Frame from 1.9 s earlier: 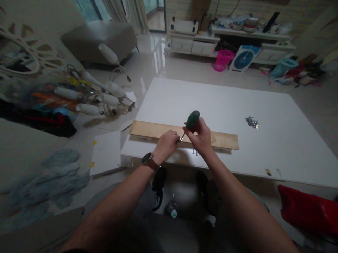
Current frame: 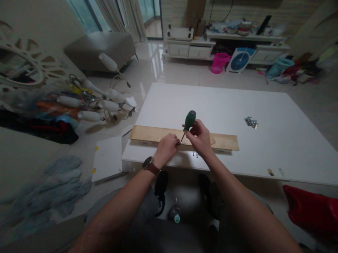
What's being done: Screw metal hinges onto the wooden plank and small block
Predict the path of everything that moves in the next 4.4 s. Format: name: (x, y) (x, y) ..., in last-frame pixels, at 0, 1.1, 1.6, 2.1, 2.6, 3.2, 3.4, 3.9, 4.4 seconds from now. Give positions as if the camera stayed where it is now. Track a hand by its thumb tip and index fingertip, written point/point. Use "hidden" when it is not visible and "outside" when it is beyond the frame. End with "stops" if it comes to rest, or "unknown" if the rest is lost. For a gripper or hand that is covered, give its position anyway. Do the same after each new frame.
right hand: (185, 131)/(187, 123) (181, 133)/(188, 129) (183, 132)/(183, 125) (182, 132)/(185, 126) (180, 132)/(184, 126) stops

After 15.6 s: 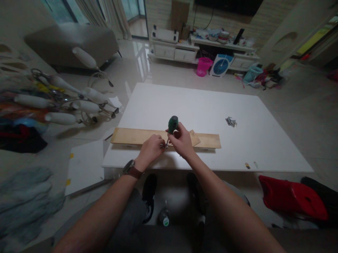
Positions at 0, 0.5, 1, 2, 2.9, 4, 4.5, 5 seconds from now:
left hand: (164, 146)/(164, 148) (164, 146)/(164, 148) (164, 146)/(164, 148) (163, 146)/(164, 148) (163, 146)/(164, 148) (164, 147)/(165, 148) (170, 142)/(170, 140) (169, 141)/(172, 142)

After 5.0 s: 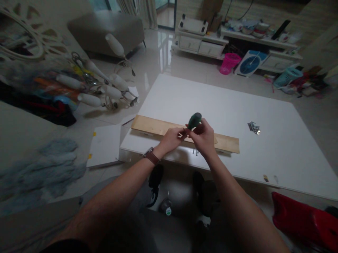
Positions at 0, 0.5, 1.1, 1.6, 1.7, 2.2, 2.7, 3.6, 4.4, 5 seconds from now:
green-handled screwdriver: (193, 123) (192, 123) (189, 124) (193, 125) (193, 125) (192, 125) (193, 129) (191, 127) (213, 132) (231, 130)
left hand: (186, 136)/(188, 137) (185, 134)/(188, 135) (183, 136)/(186, 129) (186, 136)/(188, 125) (188, 137)/(188, 127) (184, 135)/(187, 126) (187, 136)/(187, 128) (186, 136)/(187, 129) (184, 144)/(187, 146) (191, 154)/(191, 156)
right hand: (185, 130)/(190, 123) (186, 132)/(189, 126) (184, 133)/(187, 124) (186, 133)/(187, 124) (186, 133)/(187, 126) (184, 134)/(184, 126) (183, 133)/(186, 128) (184, 134)/(185, 128) (200, 126)/(204, 120) (212, 131)/(220, 119)

